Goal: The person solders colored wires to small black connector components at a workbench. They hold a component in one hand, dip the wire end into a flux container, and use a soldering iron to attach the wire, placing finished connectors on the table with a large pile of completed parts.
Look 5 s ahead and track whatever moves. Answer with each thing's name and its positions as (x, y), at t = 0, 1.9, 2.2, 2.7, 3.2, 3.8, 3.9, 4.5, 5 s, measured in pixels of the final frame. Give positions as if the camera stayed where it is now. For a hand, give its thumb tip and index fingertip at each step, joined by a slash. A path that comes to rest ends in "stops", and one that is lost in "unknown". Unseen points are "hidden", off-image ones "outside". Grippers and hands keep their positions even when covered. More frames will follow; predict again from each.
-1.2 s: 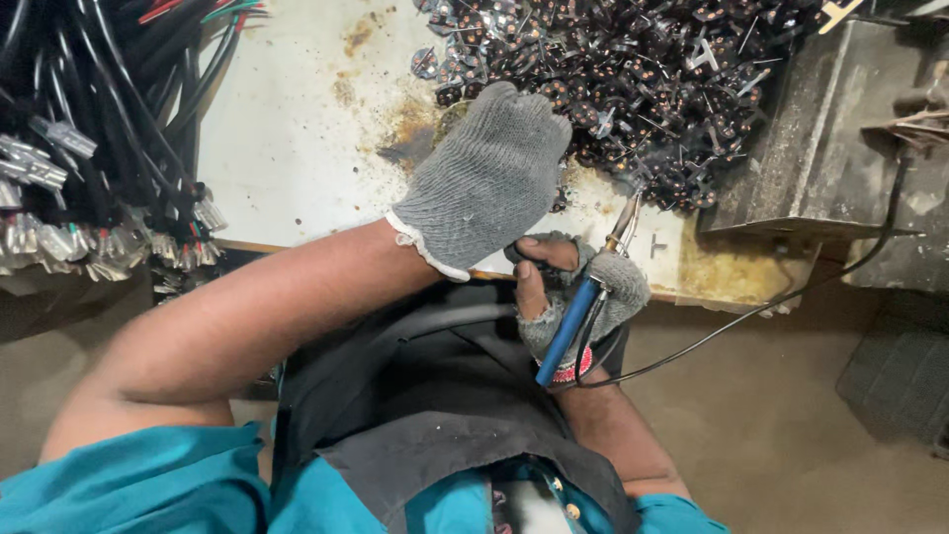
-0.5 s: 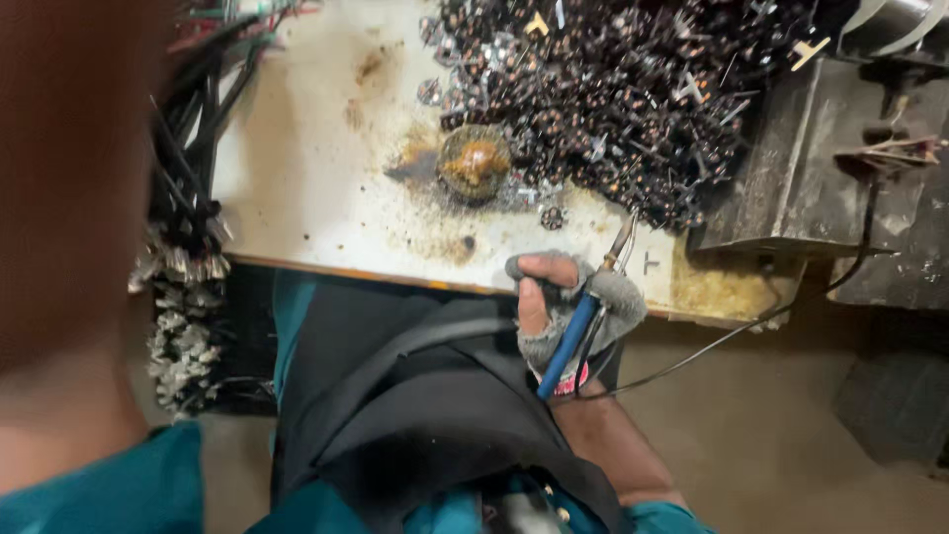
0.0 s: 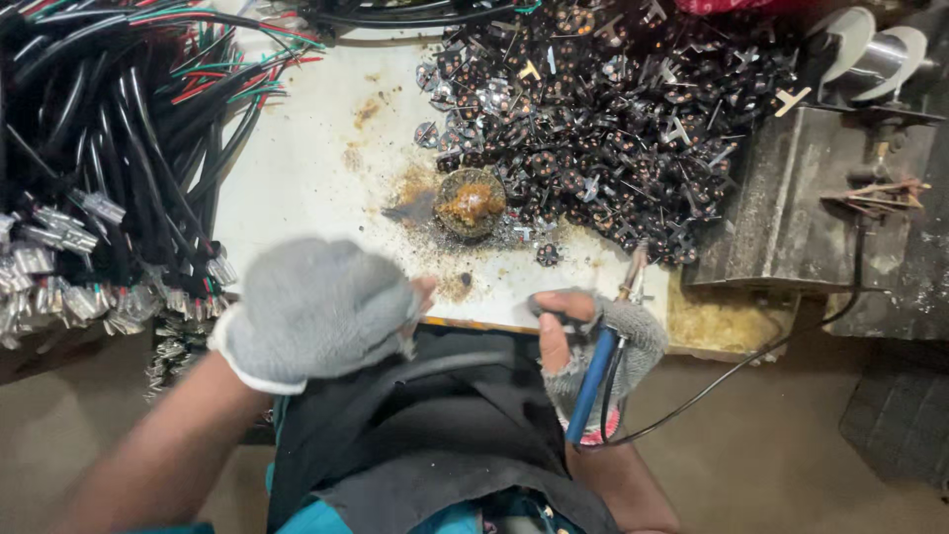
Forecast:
blue-handled soldering iron: (609, 338) (533, 331) (527, 310) (578, 324) (560, 340) (547, 328) stops
small round black connector: (547, 255) (486, 306) (484, 311) (482, 320) stops
left hand: (434, 275)/(395, 281) (432, 77)/outside (433, 281)/(431, 258) (450, 332)/(424, 319) (479, 350)/(468, 317) (474, 348)/(462, 323) (473, 350)/(461, 323) (453, 357)/(463, 328) (458, 354)/(468, 319)
right hand: (545, 311)/(599, 304) (479, 323)/(513, 304) (489, 289)/(496, 280) (529, 295)/(536, 289) (499, 335)/(530, 311) (489, 321)/(526, 306) (491, 320)/(518, 306) (487, 324)/(525, 304) (492, 326)/(498, 319)

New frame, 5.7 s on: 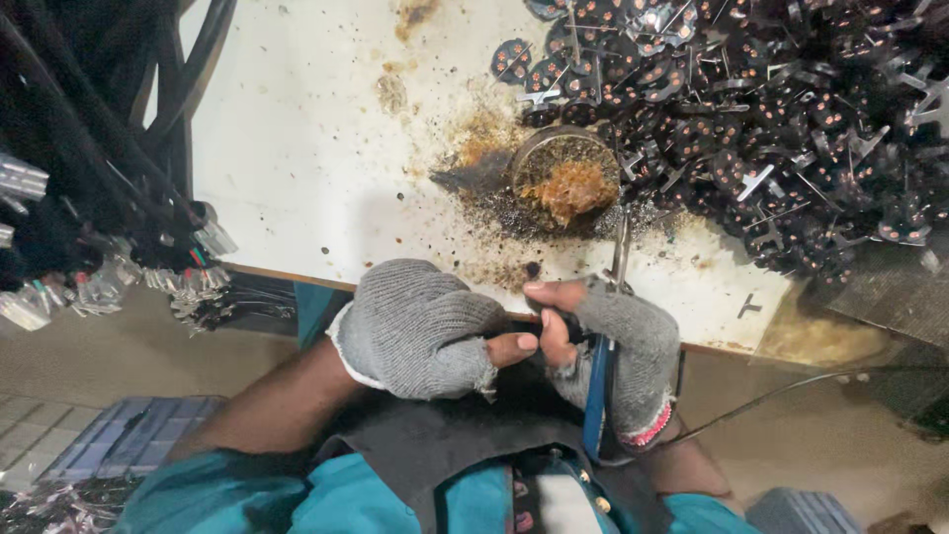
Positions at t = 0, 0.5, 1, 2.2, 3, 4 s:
blue-handled soldering iron: (605, 338) (667, 343) (699, 349) (651, 340) (595, 329) (590, 248)
small round black connector: hidden hidden (527, 277) (529, 278) (532, 265) (535, 220)
left hand: (519, 354)/(514, 336) (498, 365)/(457, 374) (508, 331)/(537, 291) (515, 304)/(517, 293) (144, 157)/(20, 75) (456, 243)/(428, 245)
right hand: (554, 309)/(543, 283) (590, 298)/(591, 272) (617, 301)/(630, 282) (573, 294)/(585, 283) (532, 282)/(563, 288) (529, 234)/(576, 211)

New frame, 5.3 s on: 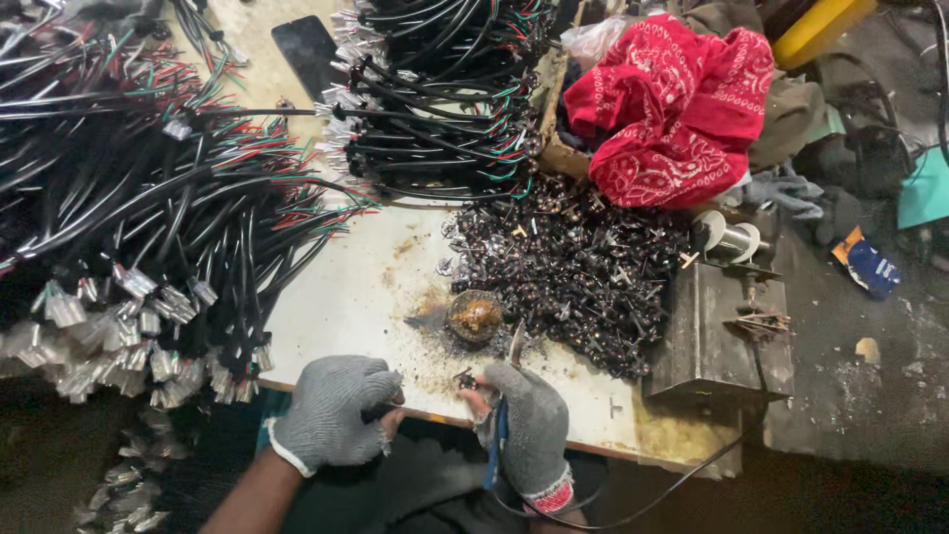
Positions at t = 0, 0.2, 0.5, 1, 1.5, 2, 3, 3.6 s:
blue-handled soldering iron: (503, 406) (504, 408) (508, 420) (526, 427) (521, 420) (502, 419) (580, 452) (544, 468)
small round black connector: (466, 381) (467, 383) (468, 392) (471, 425) (471, 413) (462, 388) stops
black cable with colored wires: hidden hidden hidden hidden hidden hidden (422, 464) (446, 432)
left hand: (396, 419)/(391, 404) (400, 418)/(397, 399) (403, 429)/(396, 412) (404, 431)/(394, 414) (399, 433)/(390, 417) (375, 388)/(364, 391) (381, 496)/(386, 477) (456, 462)/(446, 464)
right hand: (461, 394)/(492, 371) (462, 395)/(490, 370) (468, 408)/(489, 394) (469, 415)/(489, 406) (471, 410)/(489, 401) (463, 407)/(484, 390) (498, 451)/(510, 434) (500, 463)/(493, 454)

